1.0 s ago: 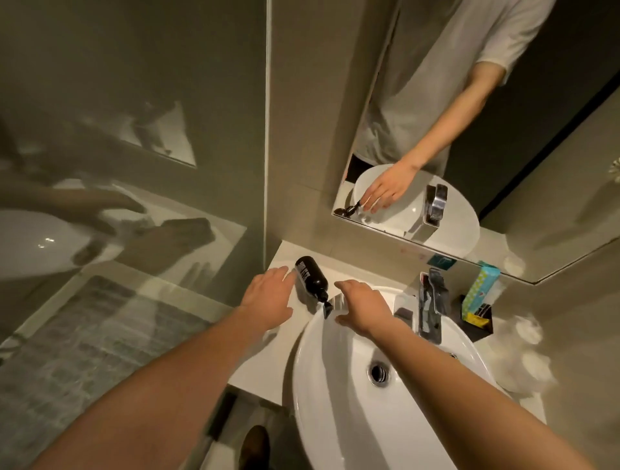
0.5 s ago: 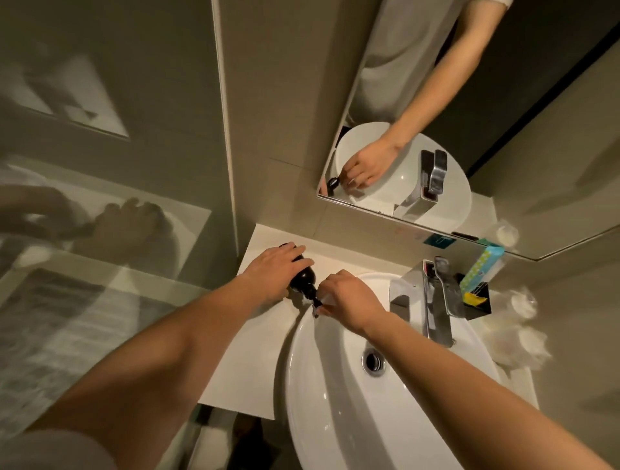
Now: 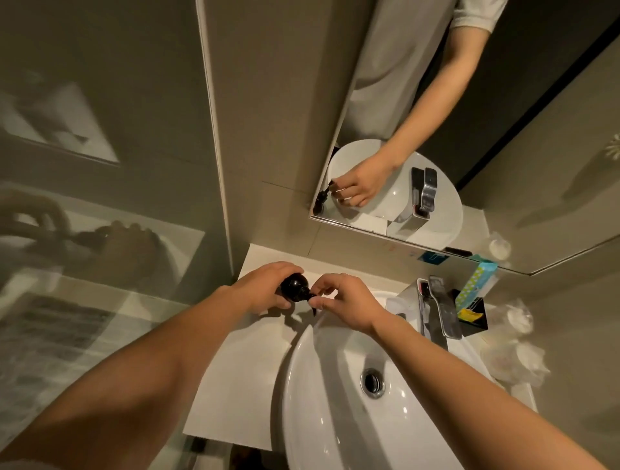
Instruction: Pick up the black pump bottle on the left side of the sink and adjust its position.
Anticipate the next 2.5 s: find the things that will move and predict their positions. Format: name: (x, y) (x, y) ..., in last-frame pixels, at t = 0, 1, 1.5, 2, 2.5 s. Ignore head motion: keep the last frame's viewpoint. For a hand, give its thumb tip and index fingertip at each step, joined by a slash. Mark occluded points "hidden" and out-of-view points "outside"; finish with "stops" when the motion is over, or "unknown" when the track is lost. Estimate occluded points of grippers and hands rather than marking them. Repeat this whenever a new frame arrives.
black pump bottle: (294, 288) (313, 274) (329, 269) stops
left hand: (288, 305)/(301, 270) (309, 291)/(327, 269) (323, 275)/(330, 257) stops
right hand: (311, 302)/(313, 297) (322, 271)/(322, 246) (335, 263)/(339, 247) stops

